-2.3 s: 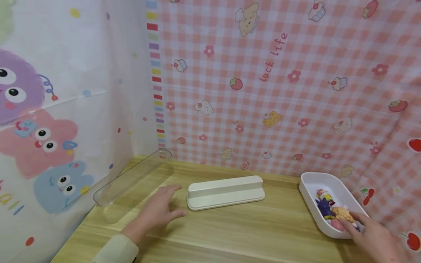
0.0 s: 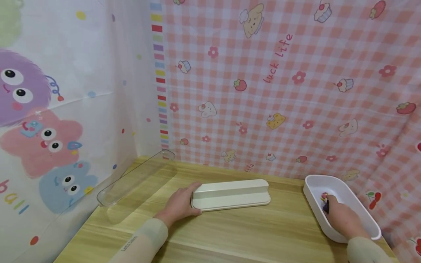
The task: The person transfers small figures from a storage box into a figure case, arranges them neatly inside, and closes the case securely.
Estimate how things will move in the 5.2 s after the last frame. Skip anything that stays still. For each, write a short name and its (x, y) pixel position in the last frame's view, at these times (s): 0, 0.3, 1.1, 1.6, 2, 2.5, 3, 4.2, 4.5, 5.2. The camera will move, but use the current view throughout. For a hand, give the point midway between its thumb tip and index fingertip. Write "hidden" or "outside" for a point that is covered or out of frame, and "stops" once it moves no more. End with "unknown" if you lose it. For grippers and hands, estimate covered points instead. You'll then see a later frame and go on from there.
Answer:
purple and yellow figure: (328, 207) (333, 205) (338, 210) (336, 207) (337, 208) (337, 210) (331, 197) (233, 192) (219, 195) (204, 198)

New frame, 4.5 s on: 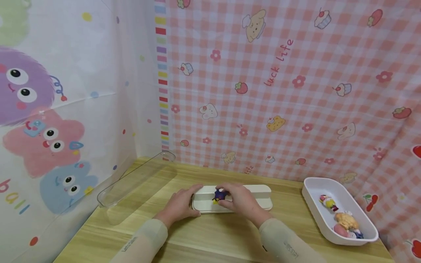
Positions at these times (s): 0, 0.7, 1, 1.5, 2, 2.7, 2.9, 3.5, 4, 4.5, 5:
purple and yellow figure: (219, 196) (204, 199) stops
right hand: (216, 192) (203, 196) (202, 195) (202, 195) (202, 195) (214, 194) (222, 193) (245, 192) (269, 194) (297, 197) (315, 197)

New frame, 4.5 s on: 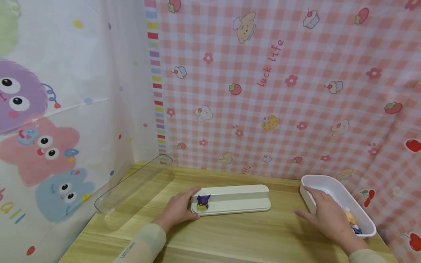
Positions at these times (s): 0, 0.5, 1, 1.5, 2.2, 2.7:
right hand: (294, 195) (313, 195) (331, 190) (333, 190) (317, 192) (316, 195)

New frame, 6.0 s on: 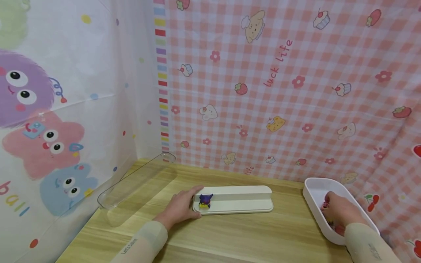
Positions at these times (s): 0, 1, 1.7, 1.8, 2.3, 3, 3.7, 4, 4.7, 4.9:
red, pink and white figure: hidden (334, 200) (329, 194) (327, 194) (320, 191) (310, 190) (299, 189) (293, 189) (275, 190) (268, 191)

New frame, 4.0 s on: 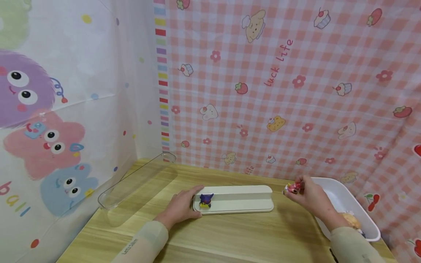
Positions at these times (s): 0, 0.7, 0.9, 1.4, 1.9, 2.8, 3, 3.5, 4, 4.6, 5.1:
red, pink and white figure: (293, 188) (275, 190) (268, 190) (250, 193) (234, 194) (224, 200) stops
right hand: (286, 187) (269, 188) (262, 189) (245, 192) (231, 193) (220, 198) (220, 198) (218, 196) (218, 192) stops

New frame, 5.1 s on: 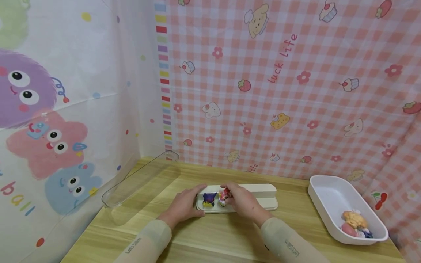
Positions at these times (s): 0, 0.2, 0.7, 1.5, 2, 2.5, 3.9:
right hand: (222, 190) (221, 191) (220, 193) (221, 191) (224, 191) (242, 190) (329, 191)

